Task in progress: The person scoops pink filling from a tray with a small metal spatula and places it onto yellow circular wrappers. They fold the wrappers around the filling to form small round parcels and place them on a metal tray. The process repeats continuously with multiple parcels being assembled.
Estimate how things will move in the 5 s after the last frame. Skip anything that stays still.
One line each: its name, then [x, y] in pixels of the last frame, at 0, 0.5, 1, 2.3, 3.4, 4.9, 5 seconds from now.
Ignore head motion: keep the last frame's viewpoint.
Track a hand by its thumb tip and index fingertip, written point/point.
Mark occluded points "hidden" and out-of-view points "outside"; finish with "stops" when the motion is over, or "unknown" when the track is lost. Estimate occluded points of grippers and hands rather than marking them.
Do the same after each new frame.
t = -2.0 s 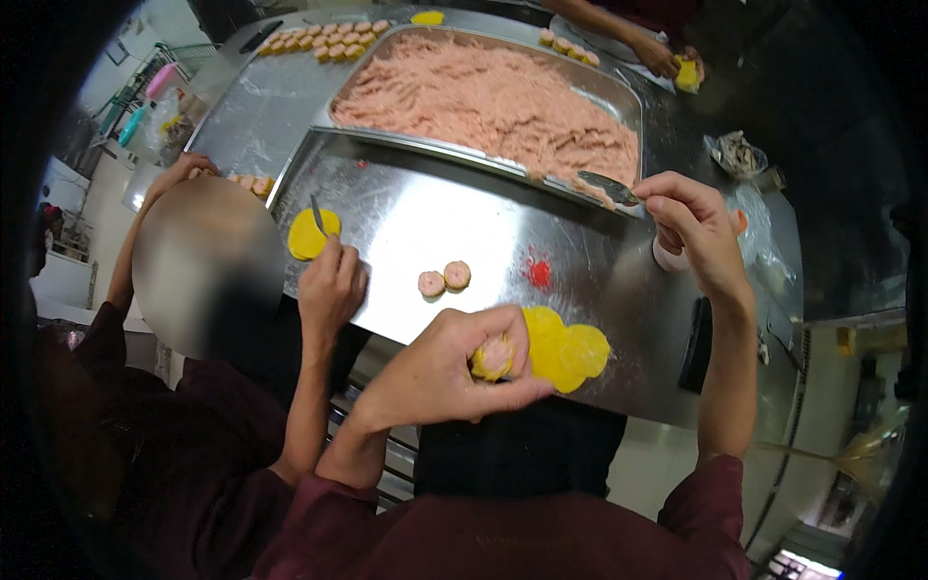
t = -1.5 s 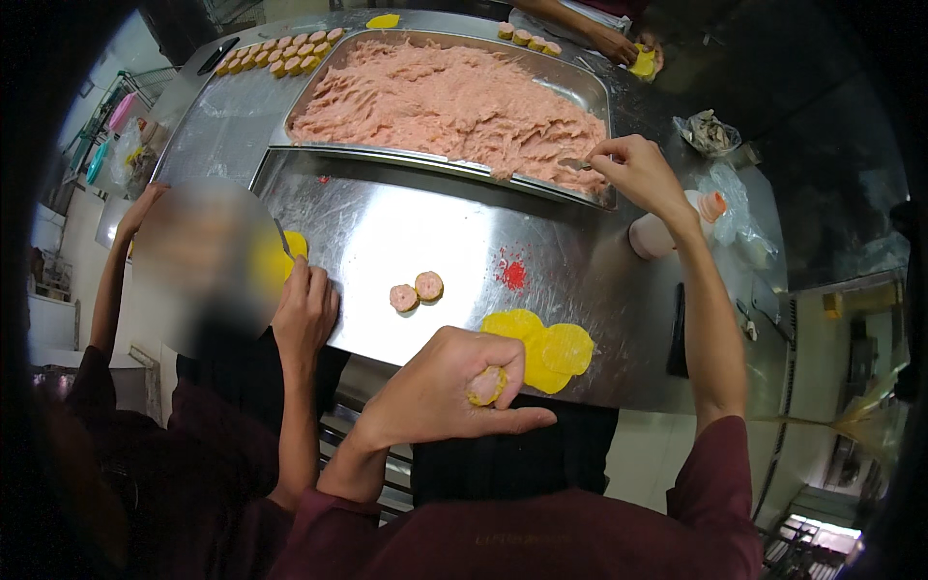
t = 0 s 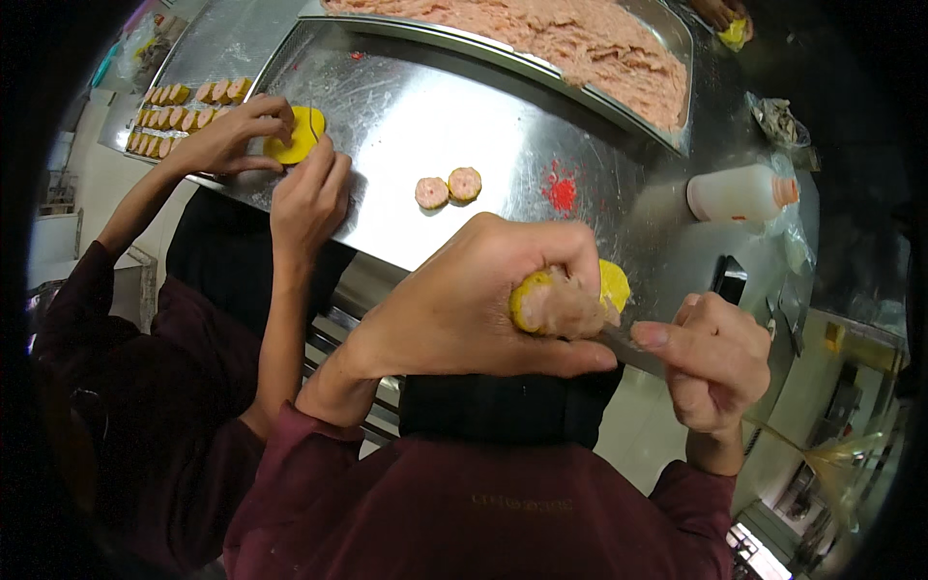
small metal spatula: [624, 339] [622, 381] [635, 410] [646, 408] [640, 419] [645, 419] [632, 413]
yellow-wrapped parcel with pink filling: [539, 303] [562, 370] [556, 375] [571, 410] [587, 413] [593, 421] [595, 428]
left hand: [599, 367]/[566, 312] [602, 415]/[588, 369] [606, 434]/[584, 389] [607, 443]/[594, 407] [622, 456]/[607, 419] [626, 457]/[603, 426] [622, 455]/[601, 426]
right hand: [656, 356]/[631, 332] [663, 438]/[649, 386] [668, 456]/[658, 416] [678, 461]/[670, 417] [658, 450]/[660, 435] [650, 438]/[656, 432] [648, 439]/[655, 432]

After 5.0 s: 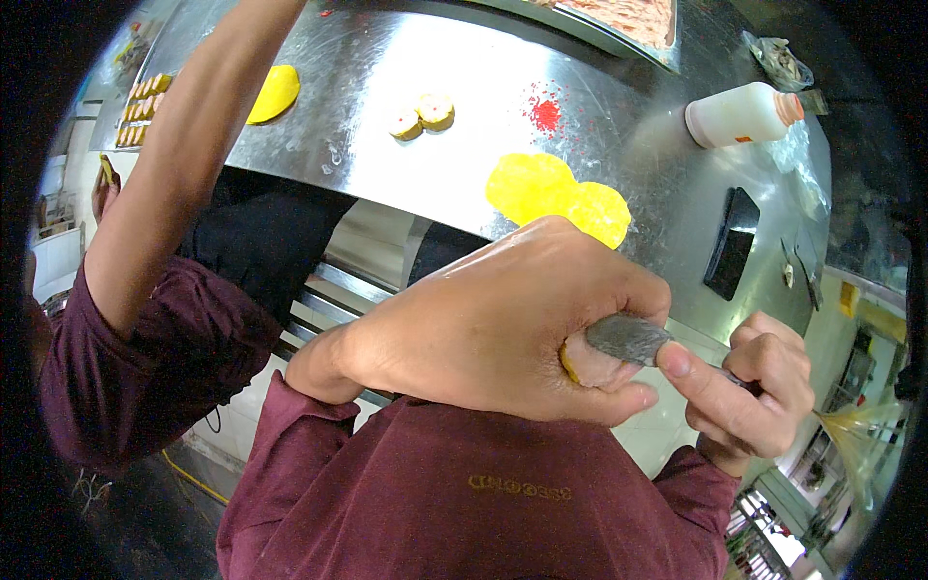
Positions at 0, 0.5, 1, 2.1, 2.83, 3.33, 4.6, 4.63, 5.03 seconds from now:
small metal spatula: [638, 342] [648, 344] [652, 343] [653, 349] [663, 351] [678, 337] [671, 342] [674, 341] [667, 347]
yellow-wrapped parcel with pink filling: [592, 358] [592, 362] [590, 359] [600, 371] [587, 353] [596, 342] [608, 355] [604, 354] [616, 364]
left hand: [628, 394]/[597, 355] [626, 396]/[605, 350] [633, 400]/[600, 355] [638, 406]/[609, 359] [638, 400]/[588, 359] [640, 409]/[610, 342] [638, 395]/[611, 349] [636, 395]/[608, 348] [640, 399]/[624, 348]
right hand: [660, 378]/[667, 361] [659, 378]/[665, 366] [659, 375]/[668, 367] [666, 379]/[675, 371] [668, 380]/[679, 372] [674, 363]/[688, 358] [673, 375]/[686, 362] stops

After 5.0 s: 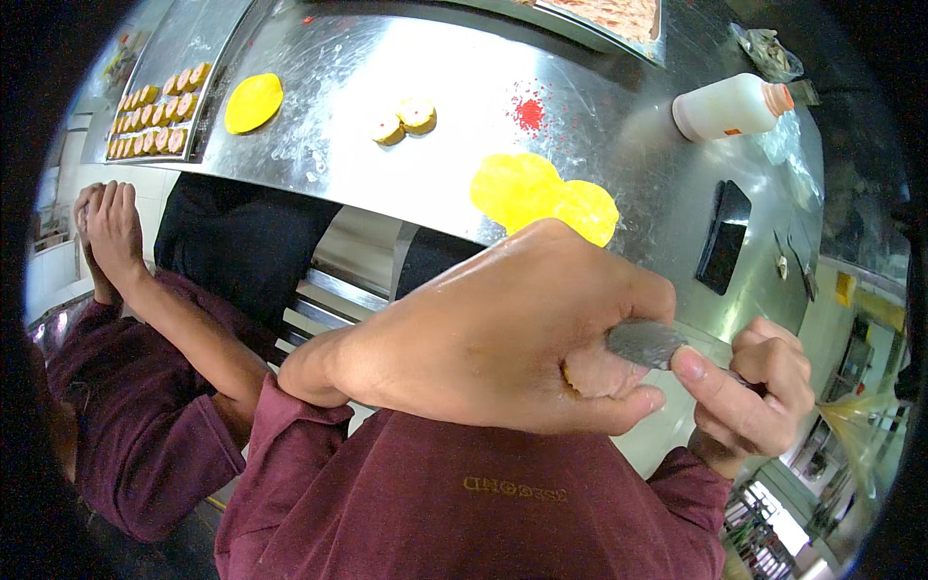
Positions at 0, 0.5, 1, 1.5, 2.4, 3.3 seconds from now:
small metal spatula: [655, 347] [657, 329] [583, 160] [599, 236] [603, 292] [532, 259]
yellow-wrapped parcel with pink filling: [599, 368] [578, 341] [427, 249] [473, 247] [424, 178] [458, 111]
left hand: [628, 400]/[611, 350] [624, 378]/[580, 340] [486, 305]/[515, 202] [525, 309]/[503, 265] [426, 195]/[429, 153] [524, 318]/[601, 163]
right hand: [661, 372]/[671, 365] [662, 359]/[667, 348] [616, 204]/[599, 170] [643, 279]/[621, 241] [645, 334]/[631, 304] [576, 303]/[568, 283]

